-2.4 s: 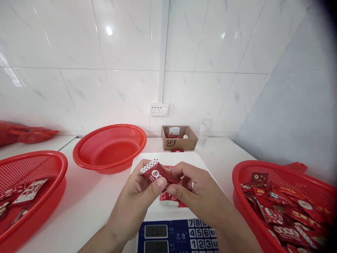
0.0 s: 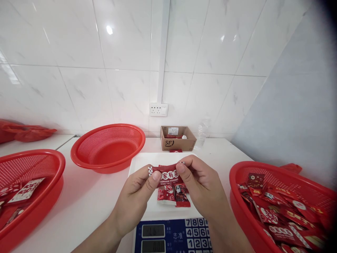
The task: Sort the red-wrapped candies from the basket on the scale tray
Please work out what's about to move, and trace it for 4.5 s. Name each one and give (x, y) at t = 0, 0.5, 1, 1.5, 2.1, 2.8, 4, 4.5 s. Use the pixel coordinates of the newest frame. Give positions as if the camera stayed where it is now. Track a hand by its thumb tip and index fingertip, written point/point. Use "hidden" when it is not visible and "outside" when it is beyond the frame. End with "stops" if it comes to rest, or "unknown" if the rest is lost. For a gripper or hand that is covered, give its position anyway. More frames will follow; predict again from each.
dark red candy with dotted white ends: (167, 174) (164, 171) (165, 171) (164, 170) (165, 171) (164, 172) (163, 172) (166, 159)
left hand: (162, 169)/(170, 177) (155, 164)/(166, 174) (156, 164)/(166, 177) (154, 165)/(159, 184) (159, 166)/(166, 174) (167, 176)/(168, 169) (160, 168)/(162, 167) (132, 148)/(132, 149)
right hand: (177, 161)/(176, 174) (174, 163)/(182, 179) (173, 165)/(187, 183) (175, 165)/(183, 181) (173, 164)/(180, 176) (171, 168)/(169, 175) (171, 164)/(174, 176) (180, 156)/(175, 163)

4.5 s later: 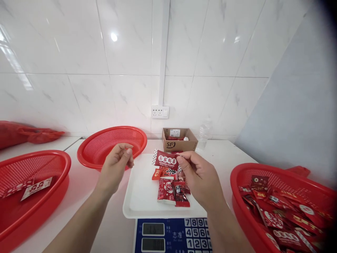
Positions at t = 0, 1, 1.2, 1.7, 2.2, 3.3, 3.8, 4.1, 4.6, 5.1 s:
dark red candy with dotted white ends: (167, 160) (120, 160) stops
small orange-red candy with gold lettering: (156, 174) (156, 174) (154, 170) (181, 165) (169, 170) (156, 186) (162, 181) (164, 177) (170, 186) (169, 186)
left hand: (133, 149)/(133, 150) (153, 186)/(164, 175) (154, 172)/(159, 171) (181, 169)/(177, 164) (168, 167)/(168, 184) (170, 185)/(155, 199) (171, 188)/(164, 185) (162, 179)/(161, 173) (165, 187)/(166, 187) (163, 187)/(164, 188)
right hand: (177, 156)/(174, 163) (191, 159)/(184, 162) (193, 159)/(186, 162) (183, 164)/(189, 177) (173, 169)/(181, 186) (168, 176)/(174, 198) (174, 172)/(176, 193) (164, 183)/(159, 172) (169, 185)/(164, 183) (163, 187)/(163, 186)

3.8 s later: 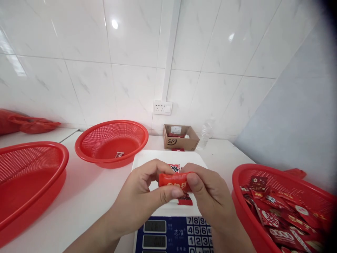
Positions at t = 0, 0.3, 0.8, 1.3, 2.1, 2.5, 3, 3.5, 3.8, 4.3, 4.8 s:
small orange-red candy with gold lettering: (174, 181) (177, 177) (185, 188) (183, 187) (184, 186) (179, 178) (178, 180) (152, 158) (137, 153) (121, 149) (121, 149)
red packet with large black character: (173, 169) (173, 169) (173, 169) (173, 169) (173, 169) (173, 169) (173, 169) (173, 169) (173, 169) (171, 170) (175, 155)
left hand: (183, 189)/(175, 185) (172, 178)/(172, 172) (175, 187)/(177, 187) (171, 187)/(174, 189) (173, 182)/(174, 174) (173, 175)/(169, 168) (180, 178)/(178, 185) (155, 157)/(155, 159) (119, 143)/(121, 142) (171, 172)/(171, 168) (180, 154)/(168, 152)
right hand: (187, 171)/(185, 193) (174, 183)/(170, 171) (179, 185)/(177, 183) (174, 187)/(175, 186) (180, 181)/(175, 182) (184, 184)/(175, 159) (182, 178)/(183, 190) (183, 168)/(182, 176) (195, 162)/(189, 152) (201, 162)/(197, 143) (203, 152)/(193, 142)

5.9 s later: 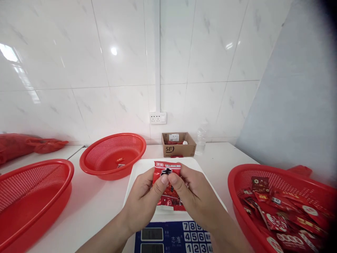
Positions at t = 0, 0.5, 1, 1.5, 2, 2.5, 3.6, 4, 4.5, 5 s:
red packet with large black character: (167, 176) (158, 172) (158, 176) (164, 180) (149, 168) (126, 162) stops
red packet with white heart and white ends: (165, 201) (165, 201) (165, 201) (165, 201) (165, 201) (165, 201) (168, 178) (170, 176) (172, 171) (167, 172)
left hand: (168, 173)/(179, 173) (158, 173)/(175, 175) (168, 181)/(177, 182) (165, 182)/(176, 178) (149, 162)/(148, 168) (149, 166)/(148, 159) (180, 179)/(179, 174) (183, 176)/(180, 176) (184, 175)/(180, 161) (172, 171)/(173, 163)
right hand: (167, 172)/(164, 183) (161, 171)/(161, 185) (161, 170)/(158, 183) (162, 168)/(168, 191) (164, 168)/(160, 177) (187, 160)/(179, 155) (179, 182)/(186, 196) (181, 181)/(183, 190) (181, 173)/(187, 184) (174, 169)/(169, 172)

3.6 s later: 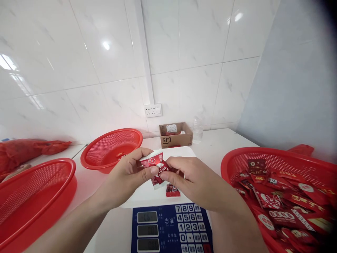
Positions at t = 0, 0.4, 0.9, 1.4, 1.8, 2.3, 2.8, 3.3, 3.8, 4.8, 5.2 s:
red packet with white heart and white ends: (156, 167) (157, 165) (158, 160) (154, 161) (150, 164) (147, 166) (151, 159) (152, 168) (145, 167) (143, 170) (145, 167)
left hand: (159, 167)/(160, 163) (161, 164)/(157, 164) (159, 163)/(157, 150) (153, 160)/(156, 153) (146, 159)/(151, 154) (146, 165)/(146, 163) (138, 154)/(143, 156) (142, 162)/(149, 175) (141, 157)/(142, 173) (145, 171)/(137, 182) (142, 165)/(143, 167)
right hand: (161, 170)/(168, 182) (162, 169)/(164, 177) (161, 161)/(167, 171) (156, 159)/(153, 161) (149, 160)/(146, 160) (140, 163)/(146, 169) (141, 161)/(147, 159) (138, 166)/(155, 175) (135, 167)/(153, 174) (144, 162)/(138, 178) (142, 161)/(151, 176)

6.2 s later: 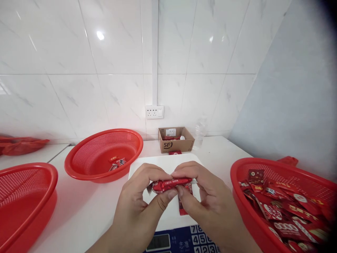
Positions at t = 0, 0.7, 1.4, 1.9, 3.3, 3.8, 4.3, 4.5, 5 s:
red packet with white heart and white ends: (171, 184) (167, 181) (175, 182) (173, 179) (174, 179) (173, 167) (168, 167) (167, 168) (174, 171)
left hand: (172, 188)/(175, 186) (170, 178)/(166, 184) (154, 171)/(159, 183) (153, 163)/(153, 177) (156, 164)/(155, 176) (153, 163)/(151, 161) (161, 164)/(152, 153) (162, 167)/(153, 155) (168, 175)/(161, 158)
right hand: (178, 184)/(171, 181) (174, 179)/(167, 174) (191, 168)/(191, 189) (190, 164)/(201, 189) (191, 163)/(202, 188) (187, 168)/(180, 168) (190, 172)/(177, 171) (196, 167)/(190, 155) (182, 174)/(185, 151)

